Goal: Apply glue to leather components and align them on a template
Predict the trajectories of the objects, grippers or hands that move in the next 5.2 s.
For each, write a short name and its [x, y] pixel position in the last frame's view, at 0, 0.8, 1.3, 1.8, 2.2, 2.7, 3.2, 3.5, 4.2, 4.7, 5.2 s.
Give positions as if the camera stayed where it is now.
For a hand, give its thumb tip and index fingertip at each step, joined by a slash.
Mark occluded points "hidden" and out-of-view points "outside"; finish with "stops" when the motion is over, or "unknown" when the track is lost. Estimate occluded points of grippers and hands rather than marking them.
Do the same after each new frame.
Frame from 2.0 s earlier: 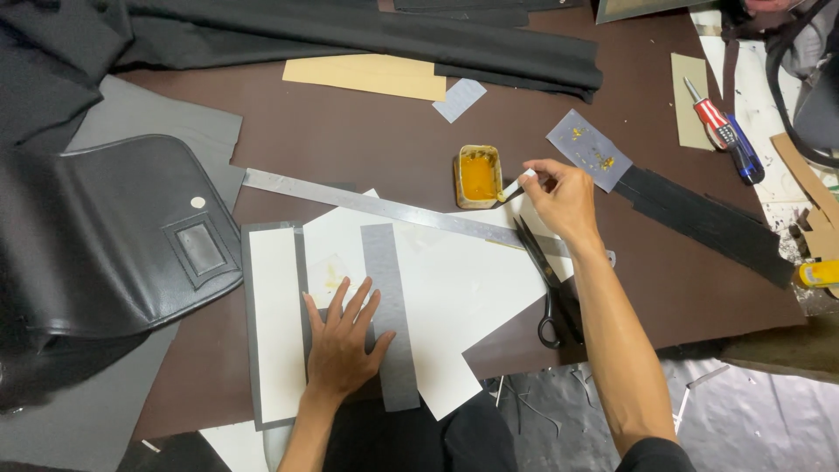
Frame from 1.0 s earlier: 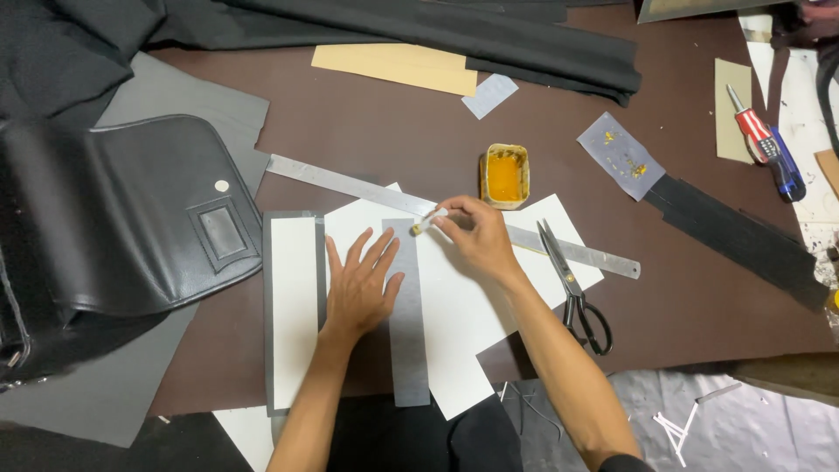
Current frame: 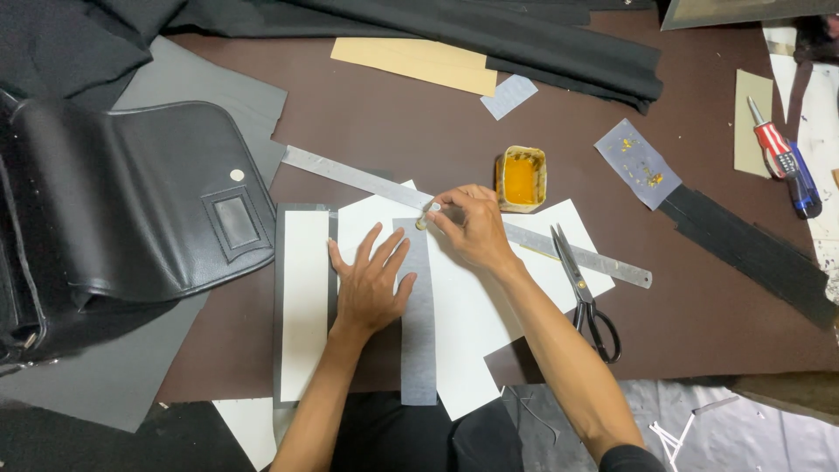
small white-handled glue brush: [427, 216] [430, 227] [424, 218] [425, 211] [423, 210] [429, 215] [427, 227] [422, 221] [527, 172] [556, 192] [446, 225]
long grey leather strip: [417, 312] [417, 312] [417, 313] [417, 313] [416, 312] [417, 313] [416, 313] [416, 313] [418, 313] [414, 295] [412, 287]
left hand: [414, 274]/[406, 245] [415, 275]/[407, 245] [415, 274]/[407, 245] [415, 275]/[407, 246] [414, 274]/[407, 245] [415, 274]/[407, 245] [415, 275]/[406, 245] [414, 275]/[407, 245] [406, 248]/[401, 234] [403, 232]/[401, 199] [398, 222]/[394, 198]
right hand: [431, 216]/[435, 208] [426, 232]/[430, 223] [419, 224]/[427, 214] [425, 215]/[429, 206] [423, 216]/[426, 206] [428, 220]/[431, 210] [425, 233]/[428, 223] [420, 226]/[424, 217] [527, 176]/[534, 170] [561, 189]/[571, 186] [453, 224]/[456, 213]

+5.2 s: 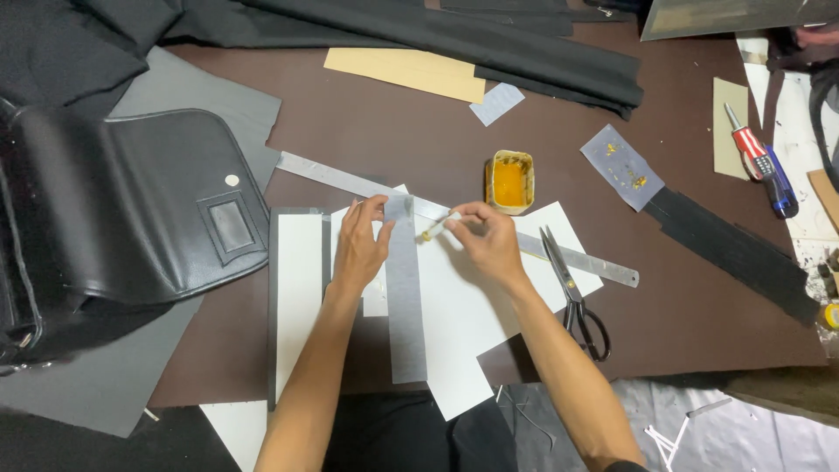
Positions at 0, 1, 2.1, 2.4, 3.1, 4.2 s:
small white-handled glue brush: [438, 227] [414, 229] [418, 247] [413, 234] [420, 261] [522, 220]
long grey leather strip: [405, 288] [402, 289] [403, 288] [403, 288] [403, 288] [402, 266]
right hand: [444, 226]/[447, 215] [414, 232]/[419, 227] [415, 249]/[419, 242] [412, 237]/[416, 232] [417, 261]/[421, 254] [525, 217]/[531, 210]

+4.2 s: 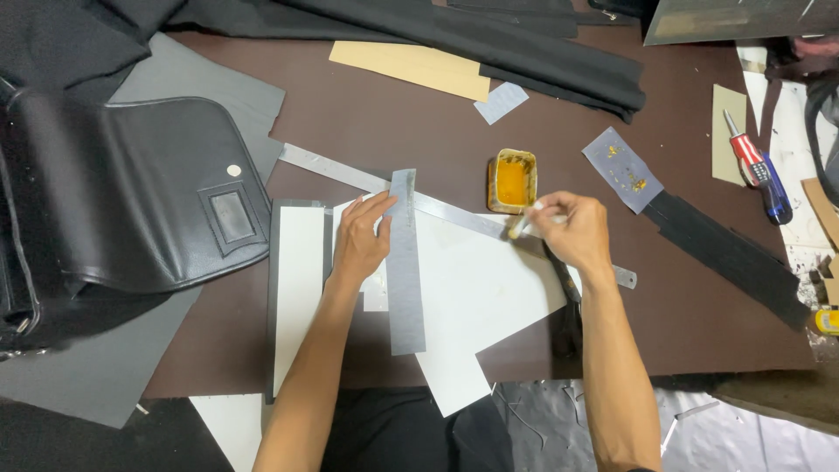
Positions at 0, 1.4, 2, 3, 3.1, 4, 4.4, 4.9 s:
small white-handled glue brush: [526, 219] [418, 256] [417, 235] [419, 240] [423, 259] [537, 199] [464, 235] [437, 251]
left hand: [389, 216]/[398, 197] [390, 217]/[397, 195] [389, 218]/[396, 195] [390, 218]/[397, 195] [391, 218]/[397, 196] [384, 211]/[387, 193] [385, 210]/[388, 210] [400, 269]/[398, 230]
right hand: [529, 216]/[534, 210] [414, 255]/[420, 251] [414, 237]/[419, 231] [417, 241]/[421, 238] [419, 257]/[425, 252] [540, 199]/[550, 196] [476, 228]/[478, 222] [445, 243]/[449, 235]

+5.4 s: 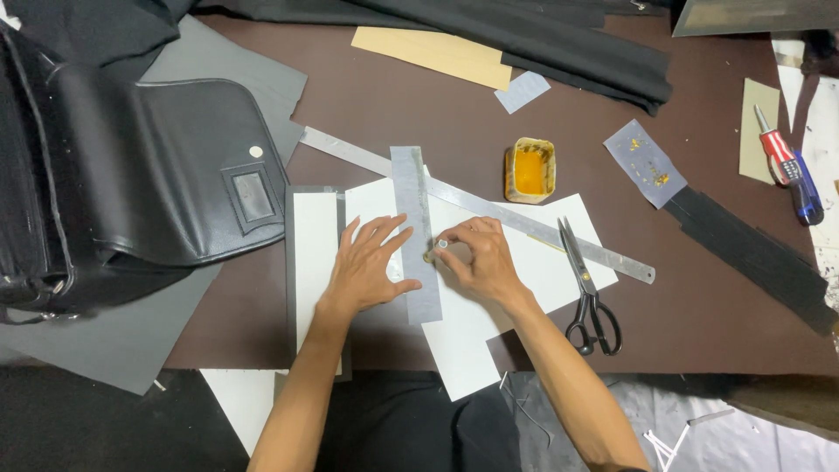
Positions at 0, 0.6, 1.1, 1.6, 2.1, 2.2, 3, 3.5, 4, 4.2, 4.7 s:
small white-handled glue brush: [437, 249] [436, 252] [429, 218] [434, 216] [434, 213] [432, 208] [434, 249] [532, 163] [553, 179] [554, 188] [443, 263]
right hand: [436, 251]/[440, 243] [429, 252]/[434, 246] [427, 221]/[431, 215] [433, 219]/[436, 212] [432, 215]/[436, 208] [433, 211]/[436, 203] [432, 249]/[435, 240] [531, 165]/[539, 160] [556, 175]/[566, 173] [556, 183]/[566, 182] [446, 262]/[451, 254]

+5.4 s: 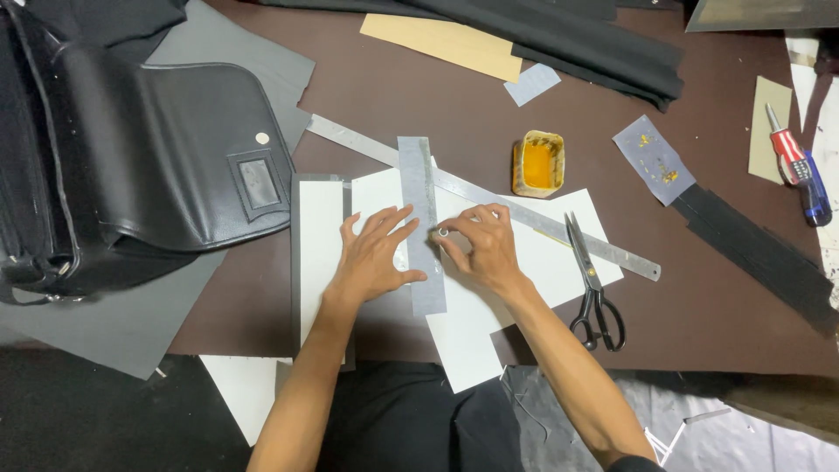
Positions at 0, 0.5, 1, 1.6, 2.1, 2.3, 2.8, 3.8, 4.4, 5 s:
small white-handled glue brush: [439, 235] [444, 276] [438, 222] [452, 281] [438, 240] [452, 268] [451, 270] [449, 282] [443, 280] [548, 158]
right hand: [436, 236]/[441, 231] [438, 278]/[445, 272] [434, 223]/[441, 218] [453, 285]/[456, 276] [437, 242]/[439, 232] [452, 267]/[455, 258] [448, 270]/[451, 261] [449, 286]/[449, 278] [441, 283]/[442, 274] [547, 159]/[555, 154]

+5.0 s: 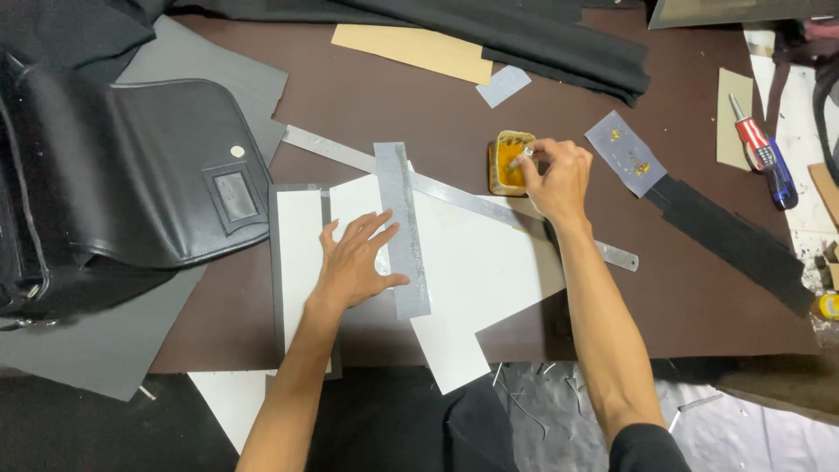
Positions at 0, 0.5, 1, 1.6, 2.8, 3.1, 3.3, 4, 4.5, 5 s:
small white-handled glue brush: [520, 157] [541, 166] [472, 255] [431, 298] [428, 308] [428, 308] [433, 300] [440, 301] [428, 308] [432, 313]
right hand: [520, 158]/[528, 153] [545, 167]/[552, 161] [479, 247]/[480, 234] [428, 303]/[431, 295] [423, 312]/[427, 304] [425, 312]/[428, 306] [431, 305]/[436, 297] [440, 305]/[440, 297] [428, 312]/[427, 307] [434, 318]/[434, 311]

